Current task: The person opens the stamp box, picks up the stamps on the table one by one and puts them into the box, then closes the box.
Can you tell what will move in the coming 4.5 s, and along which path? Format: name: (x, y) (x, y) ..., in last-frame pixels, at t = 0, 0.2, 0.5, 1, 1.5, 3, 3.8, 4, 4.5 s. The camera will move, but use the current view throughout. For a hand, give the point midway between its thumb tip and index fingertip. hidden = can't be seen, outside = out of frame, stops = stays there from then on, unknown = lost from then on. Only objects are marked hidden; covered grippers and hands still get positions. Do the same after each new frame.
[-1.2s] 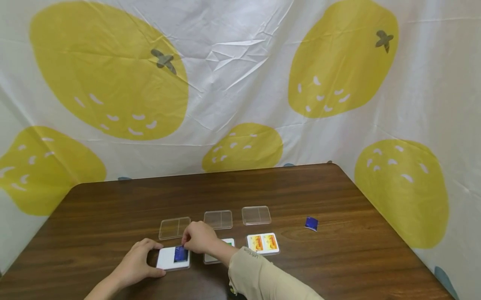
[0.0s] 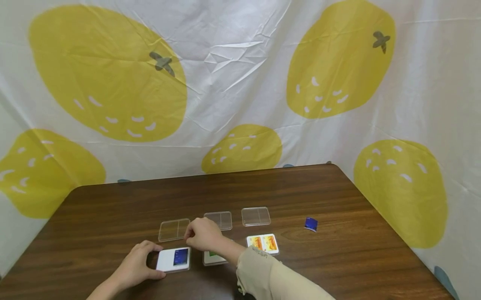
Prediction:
blue stamp: (310, 224) (310, 224) (310, 224) (310, 224) (310, 224) (312, 226) (311, 228) (308, 228) (290, 227)
right hand: (194, 236) (204, 232) (225, 230) (259, 223) (295, 211) (312, 220) (313, 219) (311, 218) (294, 218)

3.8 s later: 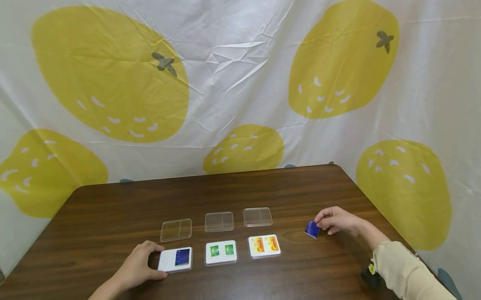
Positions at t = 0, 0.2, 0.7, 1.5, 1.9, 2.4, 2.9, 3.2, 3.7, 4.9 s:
blue stamp: (313, 229) (310, 228) (292, 228) (245, 234) (224, 239) (196, 245) (171, 257) (166, 258) stops
right hand: (315, 220) (313, 219) (295, 218) (251, 223) (232, 228) (206, 234) (181, 244) (177, 245) (177, 245) (180, 233)

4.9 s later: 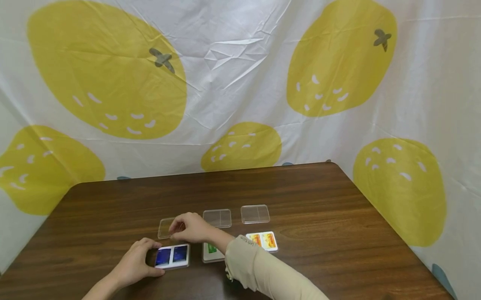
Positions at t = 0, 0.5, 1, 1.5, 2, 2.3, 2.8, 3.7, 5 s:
clear plastic lid: (173, 227) (173, 227) (173, 227) (175, 227) (177, 228) (175, 234) (176, 251) (172, 256) (171, 256)
right hand: (178, 230) (189, 216) (190, 218) (189, 222) (192, 223) (191, 230) (193, 245) (188, 249) (189, 249)

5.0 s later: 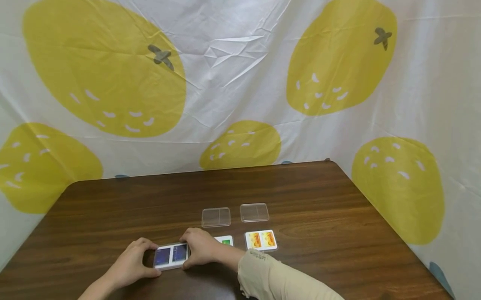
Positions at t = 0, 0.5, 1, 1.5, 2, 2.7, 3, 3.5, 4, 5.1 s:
clear plastic lid: (216, 217) (216, 217) (216, 217) (216, 217) (216, 217) (218, 237) (219, 246) (220, 251) (220, 250) (215, 250)
left hand: (168, 255) (175, 248) (203, 246) (209, 246) (211, 244) (211, 246) (211, 246) (211, 245) (210, 245) (216, 240)
right hand: (188, 248) (209, 222) (227, 211) (229, 212) (228, 214) (232, 230) (234, 238) (232, 241) (231, 241) (237, 231)

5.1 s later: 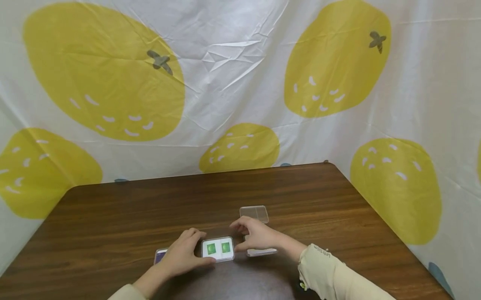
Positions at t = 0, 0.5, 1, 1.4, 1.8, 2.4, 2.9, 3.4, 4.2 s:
clear plastic lid: (254, 214) (254, 214) (254, 214) (254, 214) (254, 215) (259, 221) (264, 235) (262, 241) (261, 243)
left hand: (216, 243) (237, 240) (249, 244) stops
right hand: (236, 234) (256, 216) (266, 209) (265, 210) (265, 211) (271, 216) (276, 229) (274, 236) (273, 238)

